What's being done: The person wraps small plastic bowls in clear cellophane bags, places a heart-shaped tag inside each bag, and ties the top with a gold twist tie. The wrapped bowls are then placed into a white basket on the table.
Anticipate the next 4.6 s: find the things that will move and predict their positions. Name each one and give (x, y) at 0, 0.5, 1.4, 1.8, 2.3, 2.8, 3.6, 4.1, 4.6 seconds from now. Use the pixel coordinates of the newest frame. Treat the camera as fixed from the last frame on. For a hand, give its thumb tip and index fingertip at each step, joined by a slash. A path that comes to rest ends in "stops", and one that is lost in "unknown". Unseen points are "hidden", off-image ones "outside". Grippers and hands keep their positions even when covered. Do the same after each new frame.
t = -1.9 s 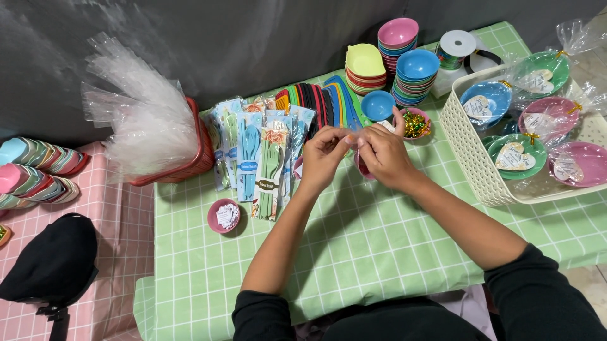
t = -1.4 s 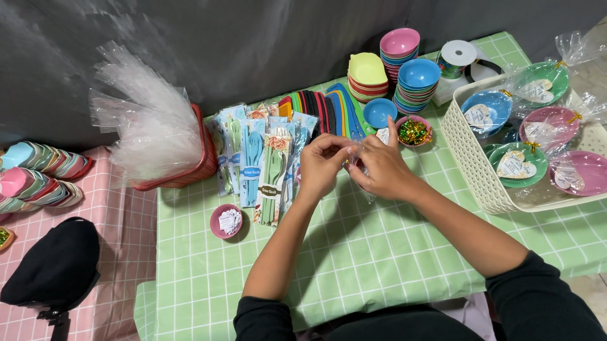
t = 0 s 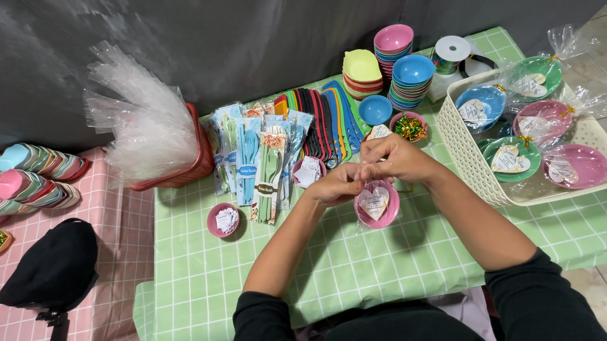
pink bowl with heart tag in cellophane bag: (377, 204) (375, 210) (368, 190) (364, 170) (361, 173) (367, 173) (373, 179) stops
gold twist tie: (406, 190) (406, 190) (406, 190) (402, 189) (401, 176) (356, 154) (360, 160) stops
left hand: (372, 186)/(376, 184) (367, 195)/(369, 193) (358, 170)/(364, 167) (352, 150)/(355, 145) (352, 153)/(353, 148) (355, 157)/(354, 149) (363, 163)/(359, 157) (361, 162)/(356, 156) (361, 162)/(356, 142)
right hand: (358, 175)/(359, 172) (352, 169)/(354, 173) (371, 140)/(373, 125) (411, 191)/(402, 187) (404, 174)/(402, 173) (357, 155)/(356, 154) (358, 161)/(361, 149) (361, 162)/(360, 154) (360, 163)/(362, 157)

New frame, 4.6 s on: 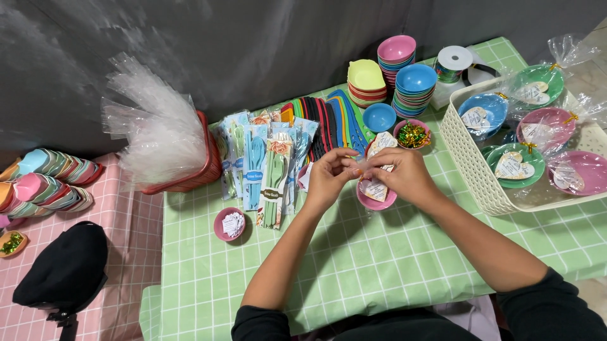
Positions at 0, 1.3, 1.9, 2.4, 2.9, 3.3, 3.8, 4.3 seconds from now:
pink bowl with heart tag in cellophane bag: (377, 191) (365, 191) (363, 189) stops
gold twist tie: (365, 171) (363, 172) (356, 170) (355, 172) (354, 170) (358, 165) (355, 162) hidden
left hand: (364, 172)/(359, 153) (360, 172)/(361, 165) (353, 176)/(350, 173) (354, 175)/(353, 176) (358, 173)/(356, 170) (357, 167)/(361, 161) (352, 163)/(355, 162) (355, 167)/(362, 169)
right hand: (363, 173)/(365, 168) (362, 171)/(363, 165) (357, 171)/(356, 170) (357, 175)/(357, 174) (356, 172)/(357, 173) (361, 163)/(361, 164) (357, 165)/(359, 159) (362, 160)/(363, 157)

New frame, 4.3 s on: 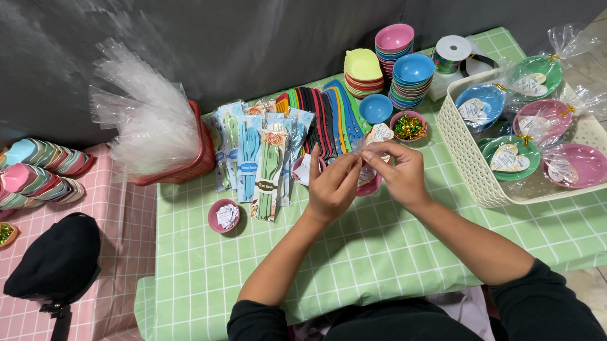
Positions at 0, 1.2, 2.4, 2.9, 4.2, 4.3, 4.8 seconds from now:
pink bowl with heart tag in cellophane bag: (366, 179) (373, 175) (363, 181) (358, 179) (450, 169) (532, 124) (570, 97)
gold twist tie: hidden (366, 152) (363, 160) hidden hidden (578, 106) (591, 78)
left hand: (356, 161)/(362, 163) (368, 167)/(369, 153) (359, 161)/(355, 163) (348, 152)/(349, 155) (342, 159)/(344, 166) (351, 181)/(352, 187) (342, 213)/(335, 217)
right hand: (362, 154)/(364, 150) (370, 142)/(368, 146) (369, 147)/(370, 151) (353, 163)/(363, 143) (444, 151)/(451, 133) (534, 101)/(559, 92) (579, 88)/outside

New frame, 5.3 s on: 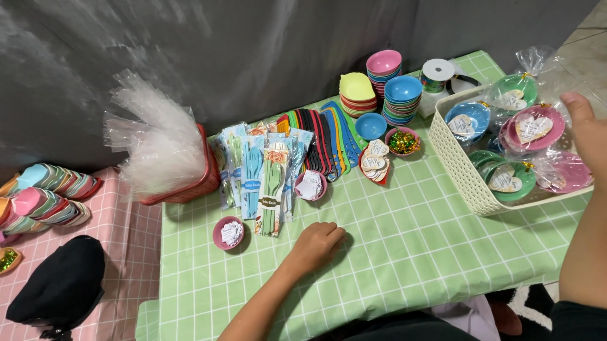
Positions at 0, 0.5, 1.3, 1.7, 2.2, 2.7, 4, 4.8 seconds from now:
clear cellophane bag: hidden hidden (142, 181) (142, 182) (299, 211) (340, 192) (354, 209) (358, 218)
small blue plastic bowl: (371, 126) (371, 126) (371, 126) (371, 126) (371, 126) (371, 126) (371, 126) (342, 135)
left hand: (340, 236)/(337, 238) (185, 188)/(176, 176) (151, 185)/(142, 181) (113, 175)/(124, 167) (269, 161)/(280, 158) (313, 160)/(305, 155) (338, 193)/(336, 200) (330, 189)/(331, 194)
right hand: (561, 92)/(570, 145) (471, 109)/(473, 105) (431, 131)/(431, 129) (392, 173)/(387, 161) (353, 170)/(337, 161) (339, 163)/(335, 155) (355, 157)/(356, 160) (359, 149)/(347, 147)

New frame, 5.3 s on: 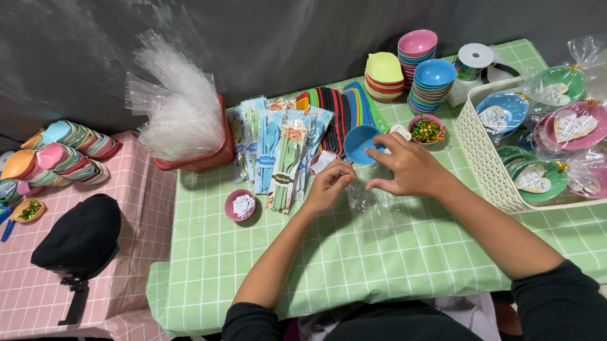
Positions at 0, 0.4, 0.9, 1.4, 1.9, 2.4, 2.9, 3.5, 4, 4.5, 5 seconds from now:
clear cellophane bag: (374, 202) (370, 199) (361, 198) (370, 199) (378, 207) (371, 207) (368, 218) (374, 219) (376, 217) (380, 213) (368, 206)
small blue plastic bowl: (363, 145) (361, 153) (357, 158) (364, 157) (368, 168) (365, 168) (376, 182) (380, 184) (375, 176) (369, 172) (364, 166)
heart-shaped tag: hidden hidden hidden hidden hidden hidden (399, 135) (399, 143) (396, 133) (366, 169) (363, 162)
left hand: (354, 175)/(355, 179) (350, 172)/(349, 171) (343, 167)/(336, 159) (351, 171)/(345, 150) (352, 171)/(352, 157) (352, 173)/(351, 155) (363, 184)/(364, 168) (367, 186)/(367, 171) (362, 180)/(361, 164) (358, 176)/(356, 162) (349, 171)/(349, 154)
right hand: (366, 184)/(367, 154) (368, 172)/(366, 166) (365, 177)/(362, 176) (374, 165)/(375, 140) (378, 176)/(372, 149) (377, 174)/(373, 148) (405, 140)/(403, 135) (397, 145)/(392, 129) (404, 130)/(404, 126) (375, 164)/(372, 160) (377, 173)/(365, 143)

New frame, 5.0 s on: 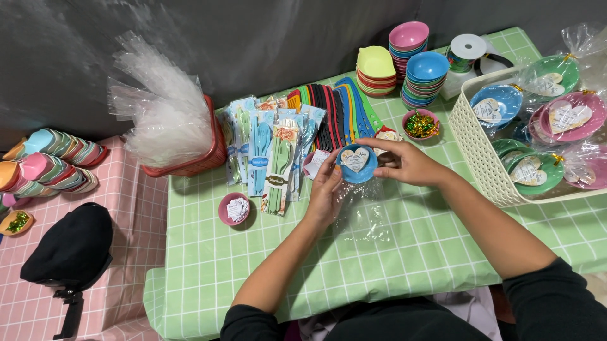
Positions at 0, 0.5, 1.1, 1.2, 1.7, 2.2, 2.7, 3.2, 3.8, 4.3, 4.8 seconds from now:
clear cellophane bag: (362, 205) (369, 196) (371, 191) (371, 189) (373, 194) (361, 189) (355, 190) (354, 188) (351, 178) (363, 149) (370, 146)
small blue plastic bowl: (357, 164) (359, 160) (362, 157) (362, 154) (363, 162) (359, 162) (355, 167) (355, 180) (350, 196) (358, 164) (359, 163)
heart-shaped tag: (355, 159) (358, 153) (362, 150) (361, 147) (362, 157) (359, 156) (354, 164) (355, 175) (349, 190) (355, 175) (361, 161)
left hand: (341, 169)/(340, 151) (342, 155)/(345, 139) (346, 148)/(352, 134) (345, 151)/(350, 134) (347, 154)/(343, 152) (339, 147)/(338, 149) (335, 143)/(333, 147) (340, 144)/(338, 147) (343, 141)/(341, 145) (383, 180)/(349, 134) (373, 175)/(352, 137)
right hand: (370, 171)/(356, 140) (372, 157)/(362, 139) (376, 148)/(370, 134) (375, 146)/(370, 128) (376, 148)/(364, 138) (372, 156)/(362, 137) (369, 149)/(363, 144) (362, 162)/(358, 156) (356, 164)/(362, 164) (368, 146)/(377, 149) (389, 144)/(407, 107)

